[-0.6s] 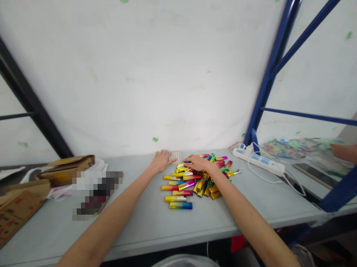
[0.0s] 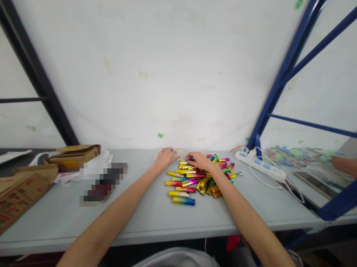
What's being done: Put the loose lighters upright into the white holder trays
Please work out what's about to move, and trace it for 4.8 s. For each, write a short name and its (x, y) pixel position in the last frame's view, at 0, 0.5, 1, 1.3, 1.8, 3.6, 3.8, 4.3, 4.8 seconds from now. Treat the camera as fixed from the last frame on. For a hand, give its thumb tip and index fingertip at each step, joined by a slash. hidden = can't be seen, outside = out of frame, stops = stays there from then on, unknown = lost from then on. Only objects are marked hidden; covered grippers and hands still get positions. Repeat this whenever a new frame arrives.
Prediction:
white holder tray: (177, 153) (177, 153) (173, 153) (150, 173) (148, 186) (181, 174) stops
magenta and gold lighter: hidden hidden hidden hidden (193, 150) hidden (195, 150) (190, 160) (180, 163)
left hand: (179, 156)/(177, 153) (172, 163)/(174, 157) (170, 155)/(168, 156) (141, 177)/(140, 176) (148, 195)/(147, 180) (175, 184)/(173, 170) stops
right hand: (188, 162)/(186, 159) (196, 160)/(195, 159) (189, 163)/(187, 162) (188, 163)/(187, 163) (193, 151)/(193, 149) unknown

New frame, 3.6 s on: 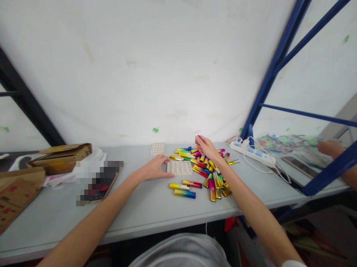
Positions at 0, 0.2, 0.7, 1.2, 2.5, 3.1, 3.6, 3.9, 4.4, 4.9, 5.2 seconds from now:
magenta and gold lighter: hidden (192, 143) (187, 153) (178, 157) (170, 158) stops
green and gold lighter: hidden hidden (233, 191) (233, 191) (233, 191) (233, 190) (210, 143) (188, 141) (187, 149) (184, 152) (179, 153)

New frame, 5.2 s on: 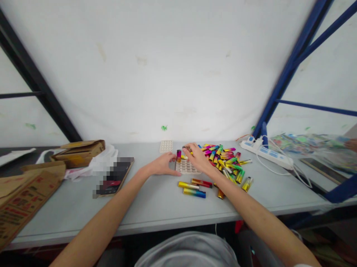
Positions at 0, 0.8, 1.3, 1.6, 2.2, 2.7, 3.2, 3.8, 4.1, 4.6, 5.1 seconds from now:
green and gold lighter: (187, 150) (181, 157) (179, 157) (179, 157) (179, 157) (179, 157) (179, 157) (179, 157) (179, 157) hidden hidden
blue and gold lighter: (194, 193) (194, 193) (194, 193) (196, 192) (196, 161) (194, 148) (194, 154) (190, 152) (183, 159) (180, 159) (180, 158)
right hand: (184, 149)/(184, 150) (178, 158)/(183, 155) (184, 167)/(186, 166) (203, 199)/(200, 195) (197, 153)/(194, 153) (188, 145)/(190, 151) (187, 152)/(192, 159) (184, 151)/(186, 157) (180, 157)/(184, 161) (180, 163)/(183, 163) (192, 190)/(193, 187)

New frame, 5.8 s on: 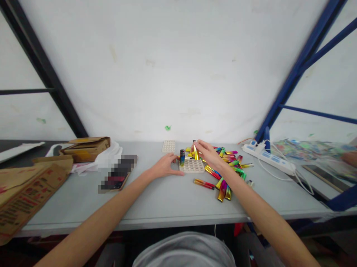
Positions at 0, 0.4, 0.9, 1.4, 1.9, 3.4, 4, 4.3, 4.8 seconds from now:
silver and gold lighter: (195, 151) (196, 150) (197, 154) (194, 155) (187, 163) (183, 162) stops
red and gold lighter: (204, 184) (204, 184) (204, 184) (204, 184) (204, 184) (209, 169) (194, 161) stops
right hand: (195, 144)/(195, 151) (192, 148)/(194, 154) (193, 153)/(198, 160) (191, 154)/(196, 161) (185, 158)/(189, 163) (201, 162)/(199, 164) (190, 152)/(192, 162) (194, 149)/(195, 163) (194, 150)/(197, 164)

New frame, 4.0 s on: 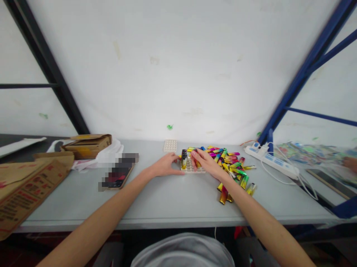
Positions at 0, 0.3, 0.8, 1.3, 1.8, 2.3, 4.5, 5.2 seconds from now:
red and gold lighter: (195, 160) (198, 158) (198, 159) (198, 156) (189, 161) (185, 166) (181, 167) (181, 167)
left hand: (184, 174)/(183, 161) (184, 174)/(182, 162) (184, 174)/(182, 162) (184, 174)/(182, 162) (184, 174)/(183, 162) (184, 175)/(182, 163) (184, 177)/(181, 166) (183, 178)/(179, 168)
right hand: (192, 151)/(193, 161) (196, 148)/(197, 162) (196, 149)/(198, 163) (199, 147)/(193, 160) (186, 160)/(187, 161) (186, 163)/(186, 162) (197, 141)/(198, 150) (194, 146)/(199, 157)

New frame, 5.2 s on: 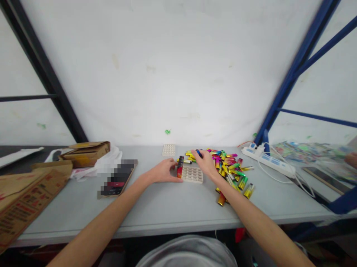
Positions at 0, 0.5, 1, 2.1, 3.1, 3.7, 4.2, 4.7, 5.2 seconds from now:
blue and gold lighter: (199, 154) (195, 154) (188, 161) stops
silver and gold lighter: hidden hidden hidden (200, 156) (195, 156) (200, 158) (199, 159) (196, 157) (189, 162)
right hand: (192, 150)/(198, 160) (190, 153)/(191, 158) (187, 161)/(191, 165) (196, 157)/(196, 157) (190, 154)/(194, 160) (197, 151)/(202, 162) (195, 151)/(200, 163) (191, 155)/(190, 158) (187, 162)/(187, 159)

